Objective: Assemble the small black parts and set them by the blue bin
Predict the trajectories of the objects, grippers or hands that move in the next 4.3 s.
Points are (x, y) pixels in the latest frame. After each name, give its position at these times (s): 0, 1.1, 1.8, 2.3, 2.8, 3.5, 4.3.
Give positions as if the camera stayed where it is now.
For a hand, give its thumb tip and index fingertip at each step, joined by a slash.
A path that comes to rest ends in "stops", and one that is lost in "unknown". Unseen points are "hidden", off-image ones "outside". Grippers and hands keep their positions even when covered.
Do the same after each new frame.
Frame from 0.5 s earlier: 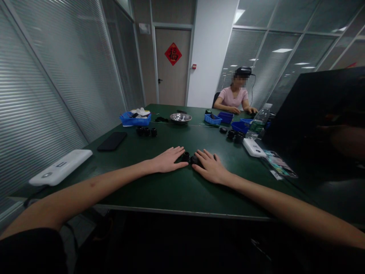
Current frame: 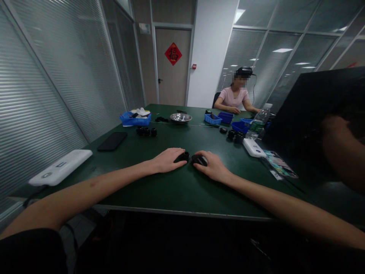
left hand: (187, 163)/(186, 152) (187, 159)/(189, 153) (188, 163)/(191, 158) (188, 166)/(190, 161) (187, 163)/(189, 158) (152, 141)/(146, 140) (143, 124)/(137, 124)
right hand: (196, 165)/(194, 158) (193, 162)/(193, 154) (194, 161)/(193, 153) (192, 164)/(186, 156) (192, 164)/(192, 145) (194, 163)/(190, 150) (195, 160)/(191, 150)

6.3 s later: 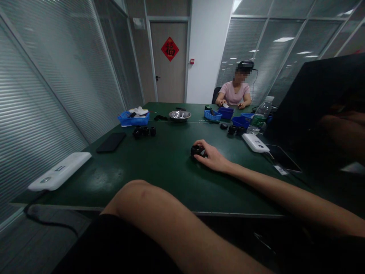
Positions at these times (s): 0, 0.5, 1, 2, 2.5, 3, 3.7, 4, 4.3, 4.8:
small black cylindrical part: (198, 151) (198, 151) (199, 151) (190, 150) (192, 152) (193, 150) (187, 154) (186, 154) (187, 152) (186, 151)
right hand: (197, 157)/(195, 147) (196, 156)/(194, 147) (197, 156)/(194, 142) (196, 152)/(194, 147) (195, 158)/(194, 147) (195, 157)/(193, 146) (192, 162)/(191, 150) (192, 162)/(191, 152) (191, 161)/(190, 148) (192, 158)/(191, 148)

